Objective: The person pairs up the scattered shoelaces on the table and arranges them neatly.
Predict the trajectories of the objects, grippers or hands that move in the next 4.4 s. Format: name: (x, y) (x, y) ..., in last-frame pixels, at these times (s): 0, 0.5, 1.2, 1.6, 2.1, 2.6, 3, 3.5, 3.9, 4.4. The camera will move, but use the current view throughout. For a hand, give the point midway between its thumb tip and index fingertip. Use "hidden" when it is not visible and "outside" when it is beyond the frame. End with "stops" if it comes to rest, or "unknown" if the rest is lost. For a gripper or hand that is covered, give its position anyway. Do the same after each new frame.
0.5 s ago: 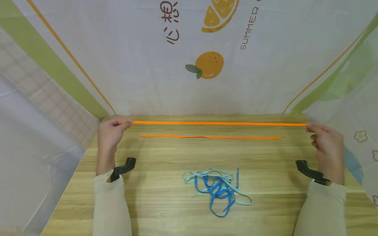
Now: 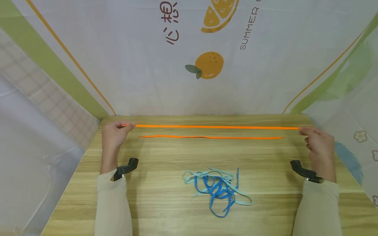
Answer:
orange shoelace: (216, 127) (215, 130) (213, 132) (213, 133) (212, 134) (212, 136) stops
left hand: (130, 126) (132, 128) (135, 131) (135, 131) (136, 132) stops
right hand: (297, 128) (292, 131) (287, 132) (285, 132) (283, 131) (281, 131) (280, 132) (278, 133) (276, 133) (275, 136)

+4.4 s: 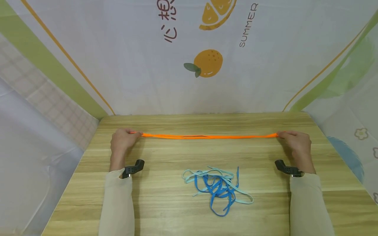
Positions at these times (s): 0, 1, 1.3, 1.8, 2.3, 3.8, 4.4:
left hand: (136, 134) (136, 137) (136, 138) (135, 136) (132, 137) (161, 128) (206, 173)
right hand: (275, 134) (278, 137) (279, 136) (281, 137) (283, 137) (256, 128) (221, 155)

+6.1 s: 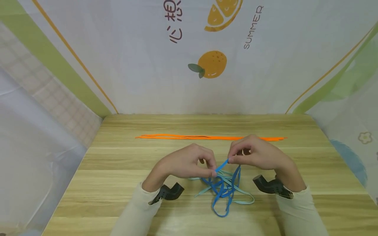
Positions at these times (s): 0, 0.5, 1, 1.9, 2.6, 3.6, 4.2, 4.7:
blue shoelace: (222, 166) (226, 161) (222, 157) (217, 133) (214, 130) (213, 131) (214, 131) (215, 135)
left hand: (212, 176) (208, 177) (201, 172) (164, 141) (147, 134) (136, 129) (133, 128) (131, 131)
right hand: (227, 164) (242, 151) (257, 138) (268, 131) (275, 132) (286, 138) (295, 138) (294, 139)

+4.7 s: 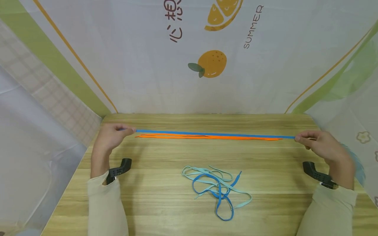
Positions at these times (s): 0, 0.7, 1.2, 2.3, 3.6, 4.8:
blue shoelace: (214, 134) (214, 141) (214, 147) (213, 150) stops
left hand: (131, 131) (132, 141) (133, 146) (139, 150) (140, 150) (137, 150)
right hand: (294, 138) (292, 143) (290, 147) (284, 152) stops

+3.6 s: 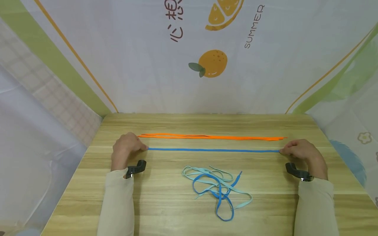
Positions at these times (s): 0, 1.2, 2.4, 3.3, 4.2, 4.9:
blue shoelace: (220, 195) (220, 195) (220, 195) (220, 195) (210, 171) (212, 165)
left hand: (140, 150) (137, 150) (157, 135) (201, 174) (203, 171) (204, 167)
right hand: (282, 153) (283, 153) (278, 141) (236, 153) (210, 172) (211, 166)

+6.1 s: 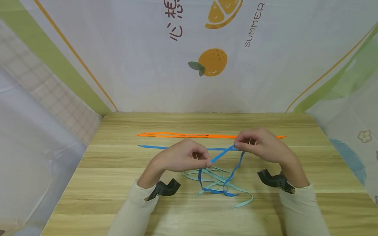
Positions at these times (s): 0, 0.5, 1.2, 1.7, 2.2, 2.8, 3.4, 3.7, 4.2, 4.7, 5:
blue shoelace: (223, 154) (221, 147) (216, 138) (216, 135) (215, 135) (216, 135) (216, 136) (216, 138) (215, 143) (214, 148) (213, 151)
left hand: (207, 167) (193, 158) (168, 144) (159, 140) (150, 136) (145, 135) (139, 136) (135, 137) (134, 143) (134, 148) (133, 152)
right hand: (234, 148) (246, 142) (256, 139) (266, 137) (277, 137) (285, 136) (292, 138) (293, 140) (293, 145) (290, 151) (289, 153)

